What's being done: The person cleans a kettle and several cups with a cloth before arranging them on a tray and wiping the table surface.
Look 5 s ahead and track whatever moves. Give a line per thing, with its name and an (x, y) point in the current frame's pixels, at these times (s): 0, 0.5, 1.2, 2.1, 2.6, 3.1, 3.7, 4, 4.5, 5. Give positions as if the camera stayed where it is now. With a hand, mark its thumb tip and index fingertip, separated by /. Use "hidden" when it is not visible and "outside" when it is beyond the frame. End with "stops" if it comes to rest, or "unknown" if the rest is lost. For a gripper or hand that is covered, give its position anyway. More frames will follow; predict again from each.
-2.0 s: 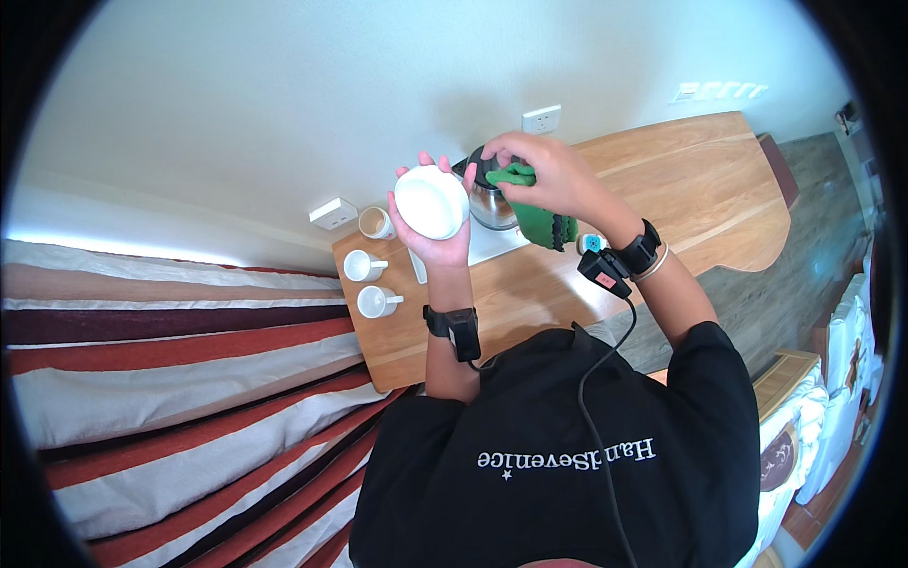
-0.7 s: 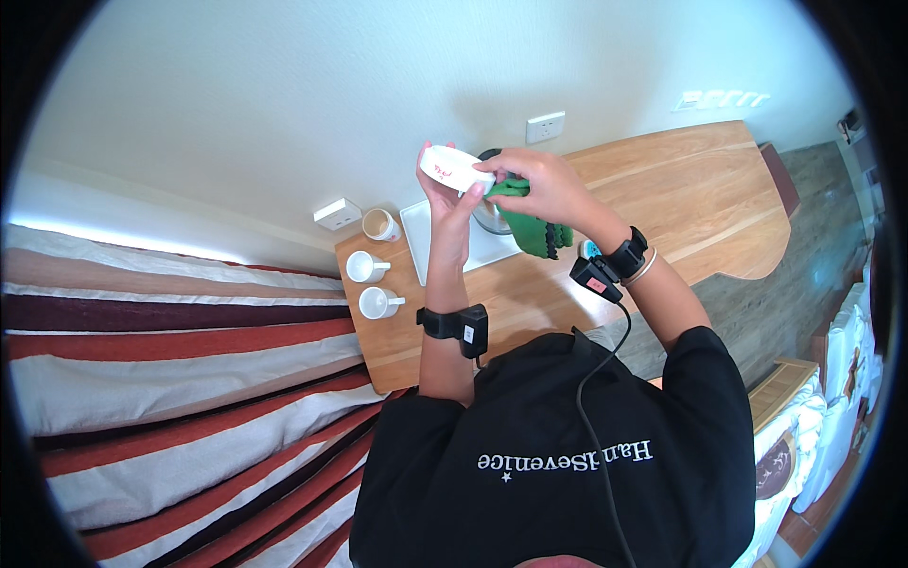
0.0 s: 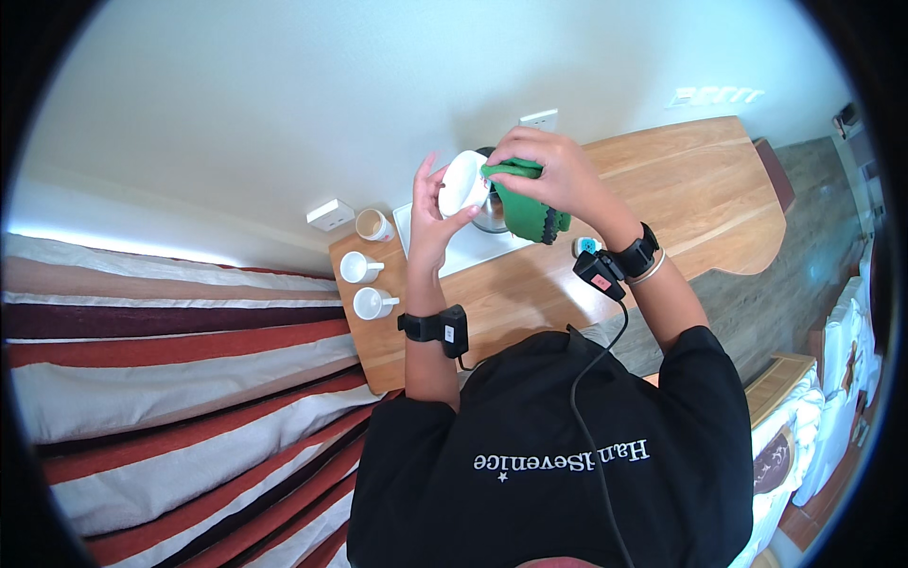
white ceramic ashtray: (464, 185) (456, 181) (473, 194) (445, 181) (427, 186) (451, 199) (453, 205) (463, 205) (444, 212) (464, 212)
green cleaning cloth: (525, 203) (521, 215) (521, 201) (518, 202) (492, 222) (505, 200) (520, 209) (523, 209) (526, 209) (490, 203)
left hand: (481, 206)/(433, 153) (475, 189)/(425, 164) (459, 211)/(441, 165) (405, 190)/(416, 161) (388, 201)/(404, 161) (407, 195)/(429, 158) (422, 198)/(443, 161) (462, 199)/(457, 164) (422, 200)/(440, 169) (457, 196)/(457, 170)
right hand: (499, 178)/(498, 163) (496, 170)/(498, 165) (496, 163)/(495, 157) (497, 172)/(497, 160) (474, 200)/(472, 187) (486, 177)/(485, 167) (500, 191)/(490, 179) (498, 198)/(493, 193) (511, 187)/(505, 183) (498, 200)/(496, 191)

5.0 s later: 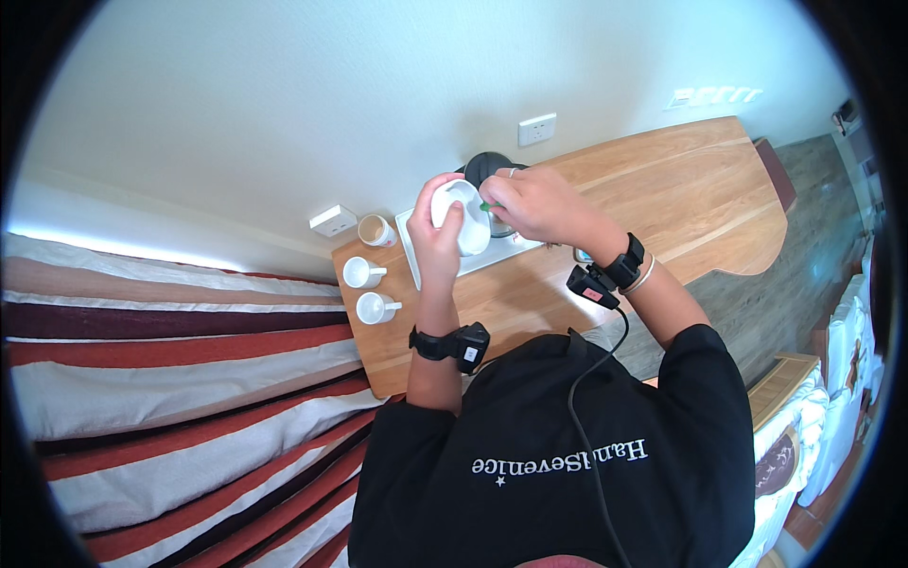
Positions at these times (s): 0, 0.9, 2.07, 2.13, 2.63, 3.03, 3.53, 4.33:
white ceramic ashtray: (463, 217) (445, 211) (451, 189) (452, 189) (475, 201) (459, 193) (483, 210) (492, 214)
green cleaning cloth: (488, 207) (518, 209) (498, 227) (498, 227) (519, 188) (521, 207) (536, 203) (537, 212)
left hand: (455, 202)/(454, 175) (414, 196)/(438, 167) (446, 191)/(447, 176) (447, 190)/(446, 175) (472, 196)/(454, 177) (464, 190)/(439, 170) (487, 208)/(459, 167) (493, 214)/(475, 180)
right hand: (496, 205)/(493, 196) (502, 195)/(501, 176) (487, 210)/(497, 202) (486, 210)/(498, 202) (497, 166)/(512, 156) (505, 181)/(520, 168) (512, 178)/(525, 164) (507, 187)/(523, 174)

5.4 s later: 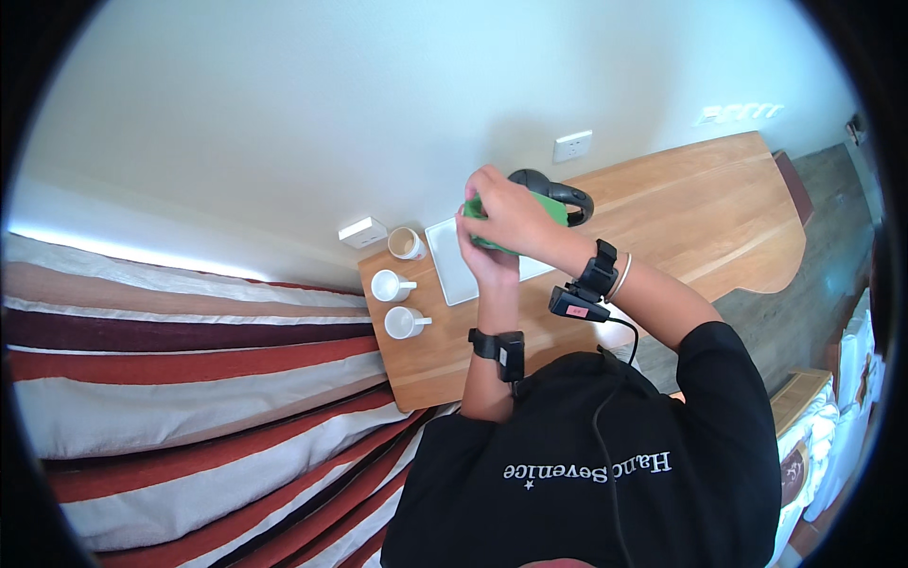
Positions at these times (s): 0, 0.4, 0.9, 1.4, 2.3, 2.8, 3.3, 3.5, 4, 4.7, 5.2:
white ceramic ashtray: (490, 237) (474, 238) (487, 215) (476, 208) (488, 217) (488, 226) (494, 226) (496, 234) (502, 232) (492, 221) (480, 205)
green cleaning cloth: (516, 220) (490, 220) (506, 221) (542, 206) (509, 203) (534, 231) (529, 247) (544, 236) (546, 239) (557, 205) (550, 205)
left hand: (458, 215)/(468, 199) (449, 217)/(467, 195) (463, 204)/(472, 179) (444, 203)/(451, 173) (446, 205)/(463, 185) (435, 214)/(476, 192) (450, 207)/(486, 191) (454, 206)/(490, 195) (481, 200)/(508, 197) (459, 210)/(485, 190) (441, 207)/(470, 187)
right hand: (468, 217)/(480, 197) (499, 252)/(492, 219) (512, 253)/(506, 211) (548, 191)/(531, 181) (504, 217)/(490, 196) (533, 246)/(517, 232) (527, 261)/(507, 248) (537, 249)/(524, 239) (537, 250)/(532, 240) (537, 192)/(534, 189) (528, 210)/(516, 189)

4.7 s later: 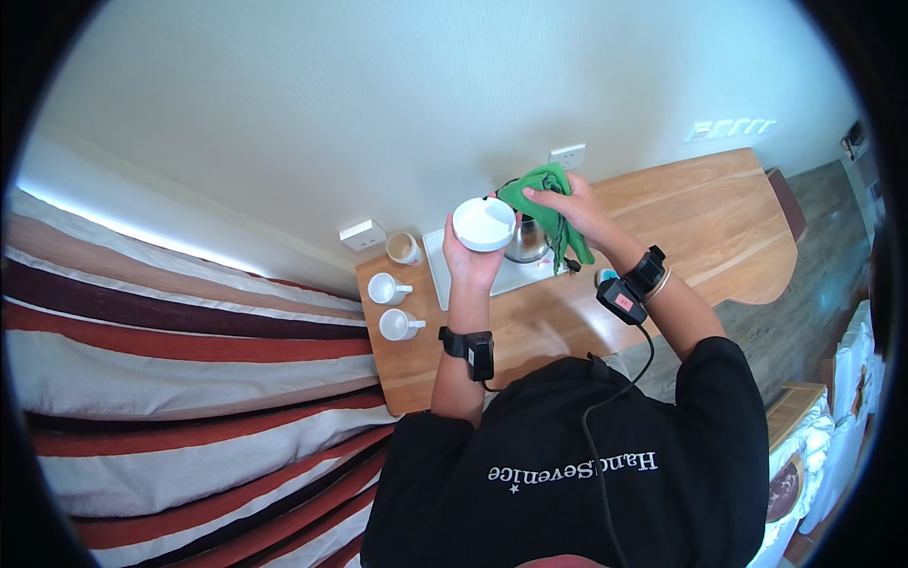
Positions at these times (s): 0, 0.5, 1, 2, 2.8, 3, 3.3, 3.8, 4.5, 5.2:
white ceramic ashtray: (484, 224) (473, 209) (503, 210) (494, 225) (490, 218) (485, 224) (482, 232) (476, 285) (473, 286) (461, 287)
green cleaning cloth: (545, 206) (539, 206) (530, 192) (539, 230) (523, 241) (513, 246) (503, 260) (508, 263) (566, 290) (529, 305)
left hand: (453, 213)/(478, 194) (435, 210)/(464, 193) (461, 202)/(479, 174) (456, 204)/(488, 189) (451, 218)/(472, 201) (449, 222)/(474, 207) (433, 240)/(469, 214) (450, 268)/(461, 251) (490, 287)/(463, 268) (483, 290)/(447, 269)
right hand: (526, 193)/(523, 191) (517, 210)/(507, 192) (523, 202)/(514, 180) (535, 244)/(522, 224) (521, 254)/(517, 236) (514, 262)/(505, 247) (506, 270)/(495, 257) (489, 265)/(482, 252) (550, 286)/(550, 285) (514, 305)/(515, 302)

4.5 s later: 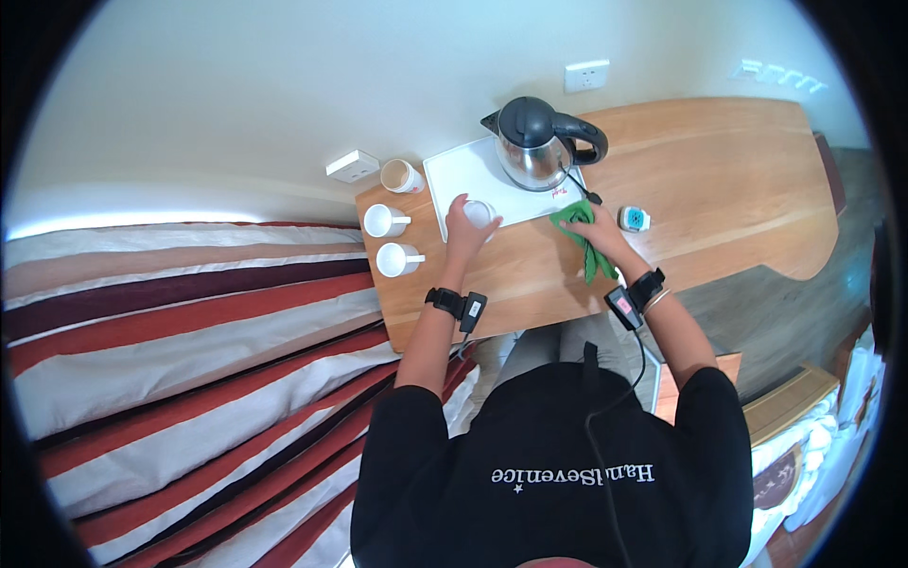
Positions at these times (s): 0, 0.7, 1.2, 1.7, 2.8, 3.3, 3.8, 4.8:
white ceramic ashtray: (477, 217) (465, 216) (465, 216) (453, 220) stops
green cleaning cloth: (582, 231) (541, 243) (539, 244) (522, 250) (503, 254) stops
white mug with handle: (396, 260) (396, 260) (396, 260) (396, 260) (414, 248) (420, 247) (447, 187) (444, 174)
left hand: (496, 218)/(467, 197) (492, 219)/(451, 196) (489, 224)/(452, 200) (463, 237)/(439, 223) (428, 259)/(409, 231) (422, 251)/(413, 225) (439, 174)/(436, 173) (405, 199)/(405, 195)
right hand: (563, 224)/(564, 222) (523, 241)/(525, 236) (524, 244)/(528, 233) (508, 262)/(505, 237) (461, 245)/(465, 243) (444, 227)/(451, 226) (453, 166)/(468, 143) (457, 189)/(438, 161)

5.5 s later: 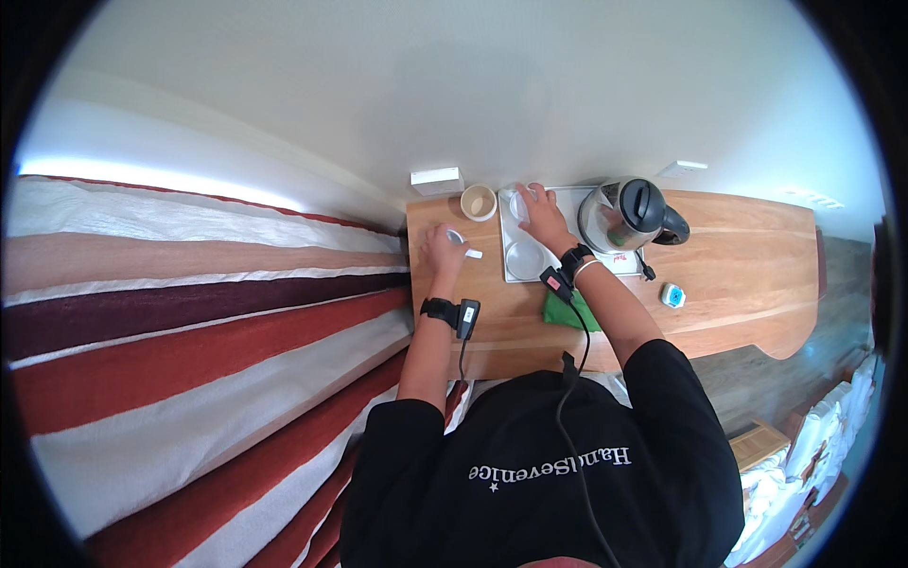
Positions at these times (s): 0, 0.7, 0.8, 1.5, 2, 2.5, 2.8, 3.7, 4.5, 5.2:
white ceramic ashtray: (524, 260) (524, 260) (524, 260) (524, 260) (524, 260) (524, 260) (524, 260) (544, 255) (571, 252) (570, 251)
white mug with handle: (453, 243) (521, 240) (531, 246) (564, 240) (559, 235) (555, 219) (552, 208) (552, 197) stops
left hand: (465, 244)/(450, 226) (489, 220)/(512, 222) (500, 221)/(521, 227) (535, 229)/(539, 236) (539, 229)/(542, 232) (526, 225)/(535, 227) (518, 234)/(527, 235) (516, 248)/(519, 247) (489, 219)/(471, 208) (478, 214)/(448, 202)
right hand: (524, 226)/(518, 187) (538, 264)/(535, 209) (546, 267)/(542, 217) (549, 256)/(575, 233) (545, 251)/(569, 230) (561, 231)/(562, 210) (558, 219)/(557, 197) (555, 268)/(553, 243) (562, 265)/(567, 256) (519, 255)/(516, 249)

